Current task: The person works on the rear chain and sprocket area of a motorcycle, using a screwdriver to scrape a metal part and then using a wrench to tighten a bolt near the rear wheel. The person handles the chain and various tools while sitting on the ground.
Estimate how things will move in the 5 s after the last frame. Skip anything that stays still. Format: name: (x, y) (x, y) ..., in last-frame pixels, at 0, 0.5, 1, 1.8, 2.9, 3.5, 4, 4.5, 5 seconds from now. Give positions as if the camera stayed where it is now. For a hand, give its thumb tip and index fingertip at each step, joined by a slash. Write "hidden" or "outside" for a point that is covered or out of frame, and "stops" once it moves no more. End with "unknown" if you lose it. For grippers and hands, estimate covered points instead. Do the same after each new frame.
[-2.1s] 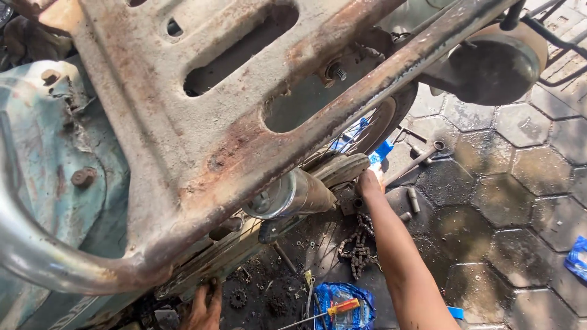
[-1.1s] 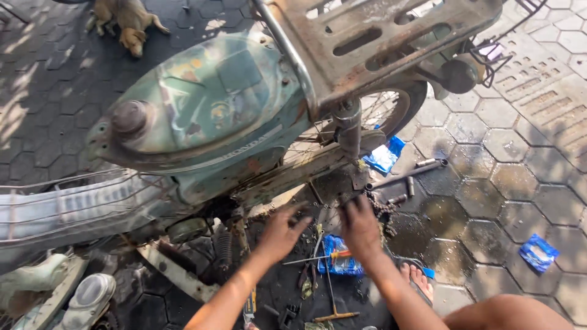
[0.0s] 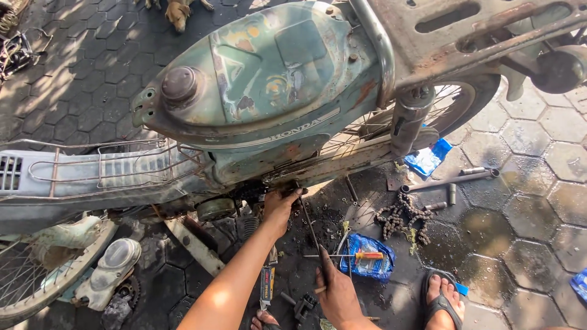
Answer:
dark T-handle socket wrench: (314, 238) (313, 237) (314, 236) (323, 247) (317, 240) (316, 239) (316, 240) (327, 240) (434, 216)
left hand: (301, 191)/(299, 189) (300, 191)/(298, 188) (303, 191)/(299, 190) (308, 192)/(297, 201) (310, 194)/(305, 200) (305, 191)/(304, 196) (306, 190)/(304, 194) (316, 189)/(310, 195) (422, 180)/(422, 182)
right hand: (318, 272)/(324, 247) (318, 275)/(325, 243) (314, 271)/(325, 240) (369, 268)/(370, 266) (323, 263)/(316, 263) (321, 263)/(324, 261) (321, 260)/(316, 268) (334, 265)/(335, 266) (447, 244)/(450, 237)

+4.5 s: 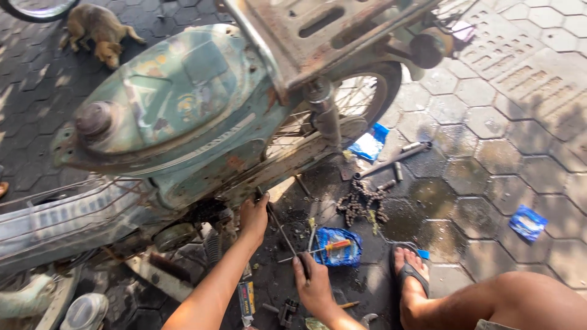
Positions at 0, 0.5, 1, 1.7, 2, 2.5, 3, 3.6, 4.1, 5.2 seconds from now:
dark T-handle socket wrench: (286, 238) (374, 192) (375, 181) (381, 191) (381, 193) (377, 194) (375, 192) (373, 186) stops
left hand: (268, 194)/(265, 201) (359, 163)/(361, 165) (365, 164)/(369, 167) (377, 170)/(377, 175) (375, 170)/(376, 173) (373, 173)/(373, 178) (373, 172)/(373, 176) (400, 210)/(391, 215) (404, 207)/(383, 218) (404, 206)/(373, 216)
right hand: (295, 259)/(297, 260) (386, 213)/(389, 206) (388, 201)/(392, 194) (416, 217)/(425, 212) (408, 209)/(397, 211) (417, 209)/(402, 210) (396, 216)/(392, 224) (390, 201)/(384, 208) stops

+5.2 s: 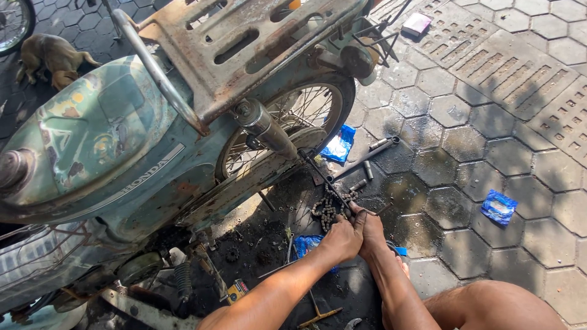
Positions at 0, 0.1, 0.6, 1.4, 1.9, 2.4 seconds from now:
dark T-handle socket wrench: (332, 187) (331, 188) (340, 190) (314, 209) (318, 207) (308, 242)
left hand: (362, 210)/(337, 222) (364, 211)/(343, 226) (330, 220)/(309, 206) (237, 189)/(227, 171) stops
right hand: (354, 204)/(350, 208) (355, 204)/(350, 209) (355, 203)/(355, 213) (334, 233)/(331, 239) (337, 231)/(331, 238) (326, 257)/(330, 258)

